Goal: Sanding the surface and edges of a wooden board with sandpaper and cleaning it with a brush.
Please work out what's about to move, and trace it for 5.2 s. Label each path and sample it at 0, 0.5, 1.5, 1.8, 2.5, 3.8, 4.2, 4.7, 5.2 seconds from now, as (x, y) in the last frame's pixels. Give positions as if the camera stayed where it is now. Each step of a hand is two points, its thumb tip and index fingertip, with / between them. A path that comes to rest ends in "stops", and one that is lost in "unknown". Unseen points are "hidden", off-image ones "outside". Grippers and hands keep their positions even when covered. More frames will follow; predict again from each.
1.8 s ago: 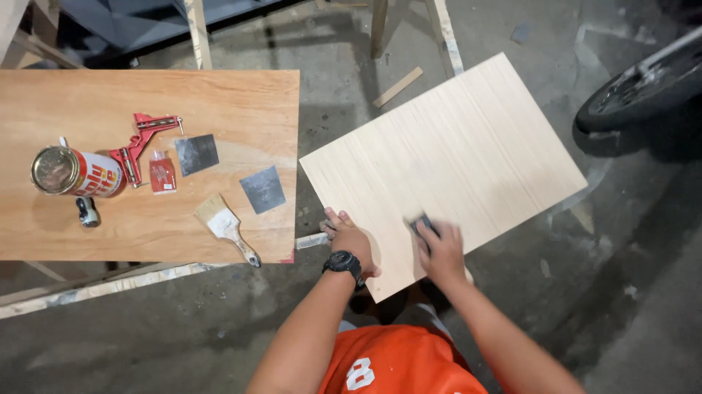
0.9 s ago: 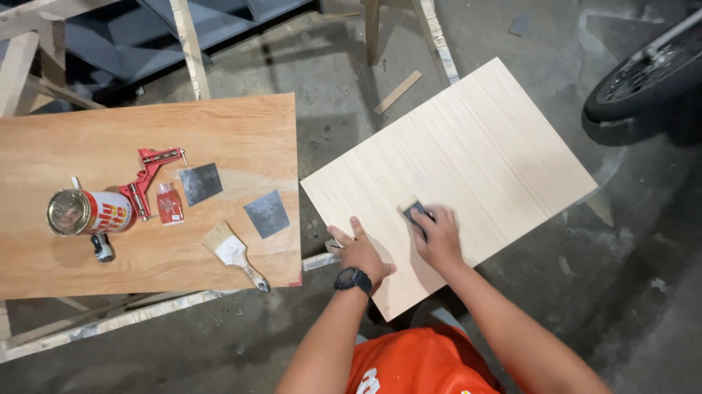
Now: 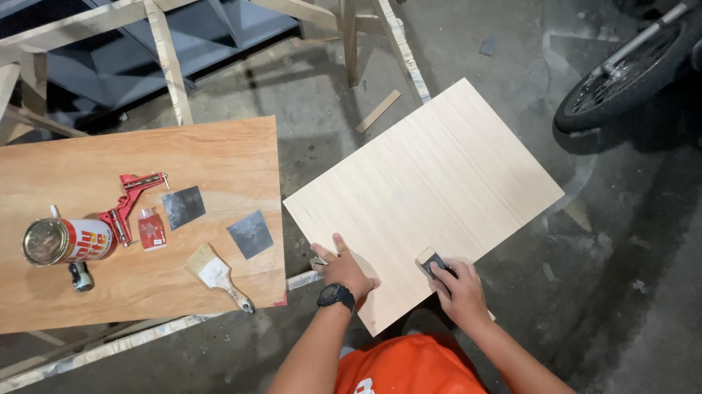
wooden stick wrapped in dark sandpaper: (444, 275) (353, 156) (382, 161) (392, 178) (367, 143) (449, 247) (376, 136) (462, 248) (505, 319)
right hand: (434, 277)/(429, 263) (350, 166)/(344, 155) (379, 168)/(370, 156) (382, 181)/(377, 167) (362, 152)/(355, 140) (435, 247)/(435, 235) (371, 143)/(365, 132) (449, 250)/(448, 235) (496, 314)/(506, 299)

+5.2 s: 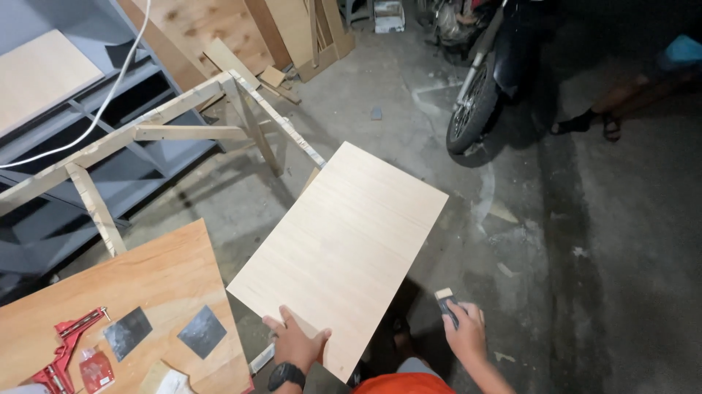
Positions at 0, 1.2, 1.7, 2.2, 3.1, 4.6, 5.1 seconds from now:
pale rectangular wooden board: (343, 252) (340, 251) (342, 247) (347, 240) (349, 230) (321, 228) (320, 241)
wooden stick wrapped in dark sandpaper: (453, 316) (425, 289) (438, 269) (446, 230) (432, 244) (424, 274) (409, 283)
left hand: (329, 331)/(279, 307) (328, 353)/(321, 346) (369, 288)/(353, 275) (378, 217)/(363, 205) (299, 193)/(284, 206) (342, 295)/(326, 284) (343, 302)/(334, 294)
right hand: (445, 315)/(447, 299) (417, 286)/(417, 269) (430, 268)/(430, 252) (440, 232)/(440, 217) (425, 228)/(422, 228) (407, 259)/(410, 252) (389, 274)/(396, 263)

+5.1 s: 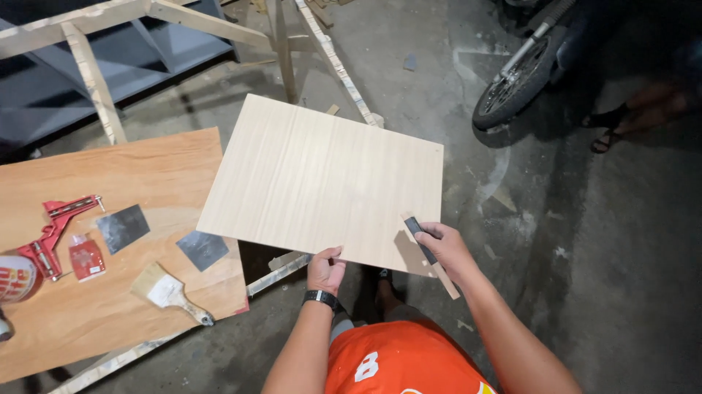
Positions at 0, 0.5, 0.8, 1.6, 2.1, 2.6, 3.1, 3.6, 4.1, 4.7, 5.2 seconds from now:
wooden stick wrapped in dark sandpaper: (427, 250) (417, 241) (411, 237) (388, 256) (400, 137) (402, 207) (402, 216) (421, 142) (421, 198) (429, 260) (450, 285)
left hand: (343, 249)/(335, 240) (337, 249)/(331, 248) (338, 248)/(340, 262) (359, 246)/(313, 207) (361, 247)/(311, 206) (361, 249)/(311, 208) (362, 248)/(312, 206) (361, 248)/(310, 207) (363, 248)/(312, 206) (362, 247)/(313, 206) (341, 257)/(315, 215)
right hand: (410, 236)/(416, 226) (405, 229)/(412, 219) (404, 226)/(407, 217) (379, 256)/(374, 242) (392, 139)/(392, 128) (394, 209)/(389, 195) (393, 218)/(389, 202) (414, 145)/(412, 136) (416, 195)/(411, 184) (421, 260)/(421, 244) (442, 284)/(446, 269)

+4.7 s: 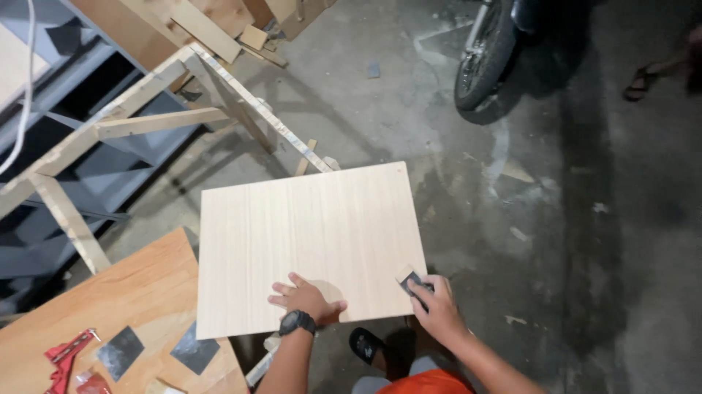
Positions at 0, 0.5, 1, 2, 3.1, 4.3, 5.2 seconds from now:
wooden stick wrapped in dark sandpaper: (423, 294) (450, 319) (427, 315) (393, 172) (454, 358) (379, 191) (391, 194)
left hand: (346, 304)/(287, 275) (327, 321)/(292, 283) (317, 315)/(265, 297) (325, 302)/(264, 282) (303, 339)/(282, 307) (320, 331)/(272, 312) (332, 287)/(273, 263)
right hand: (415, 296)/(410, 280) (442, 319)/(441, 303) (419, 318)/(415, 303) (387, 175)/(385, 165) (447, 358)/(449, 341) (369, 195)/(363, 184) (380, 197)/(375, 187)

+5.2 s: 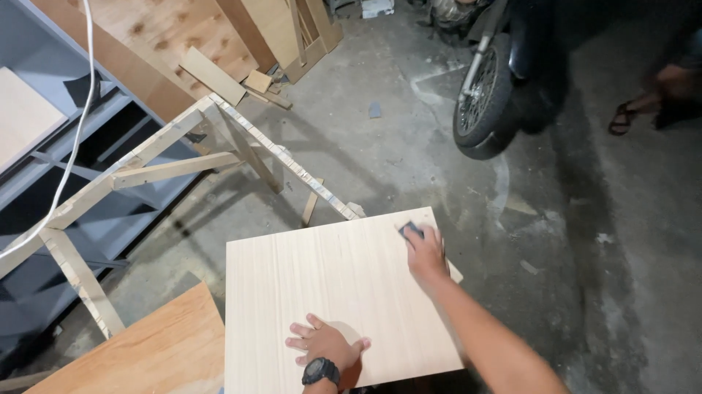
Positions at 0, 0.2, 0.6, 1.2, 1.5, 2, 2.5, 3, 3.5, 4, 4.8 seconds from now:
pale rectangular wooden board: (338, 304) (336, 303) (339, 307) (339, 303) (337, 300) (334, 298) (331, 296) (325, 295) (338, 304) (341, 301) (337, 298)
wooden stick wrapped in dark sandpaper: (421, 241) (416, 215) (440, 339) (406, 221) (424, 306) (417, 271) (413, 299) (435, 377) (427, 370) (397, 227) (464, 373)
left hand: (369, 343)/(304, 317) (368, 341)/(303, 317) (372, 341)/(305, 316) (370, 341)/(303, 316) (371, 340)/(305, 317) (369, 339)/(304, 316) (368, 338)/(302, 314) (368, 337)/(300, 312) (359, 356)/(306, 317) stops
right hand: (410, 244)/(404, 233) (404, 217)/(398, 209) (426, 338)/(420, 322) (395, 224)/(389, 216) (413, 309)/(407, 293) (406, 275)/(400, 261) (402, 301)/(395, 288) (420, 377)/(415, 363) (413, 369)/(407, 357) (386, 231)/(381, 225) (446, 374)/(441, 362)

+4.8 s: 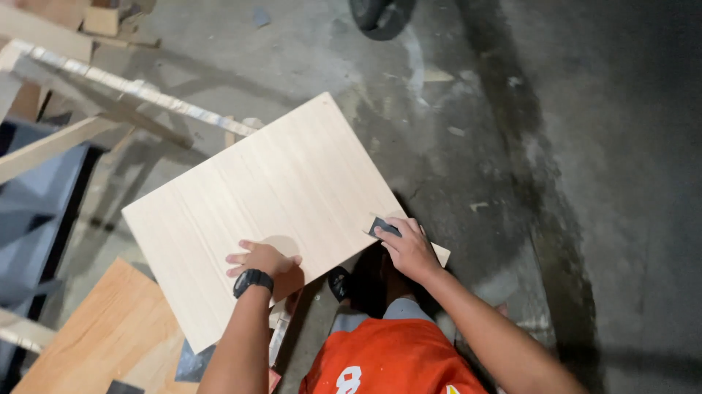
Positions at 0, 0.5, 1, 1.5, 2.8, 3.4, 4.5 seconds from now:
pale rectangular wooden board: (263, 219) (279, 211) (268, 219) (261, 225) (267, 233) (278, 219) (278, 206)
wooden stick wrapped in dark sandpaper: (397, 234) (460, 274) (450, 271) (438, 266) (441, 255) (424, 224) (415, 219)
left hand: (301, 260)/(239, 248) (350, 264)/(347, 258) (347, 267)/(342, 247) (341, 281)/(340, 269) (360, 298)/(363, 255) (359, 229)/(329, 203) (354, 210)/(301, 179)
right hand: (383, 242)/(376, 234) (451, 277)/(453, 262) (445, 275)/(446, 260) (434, 271)/(434, 255) (435, 255)/(436, 238) (419, 213)/(417, 204) (405, 204)/(405, 202)

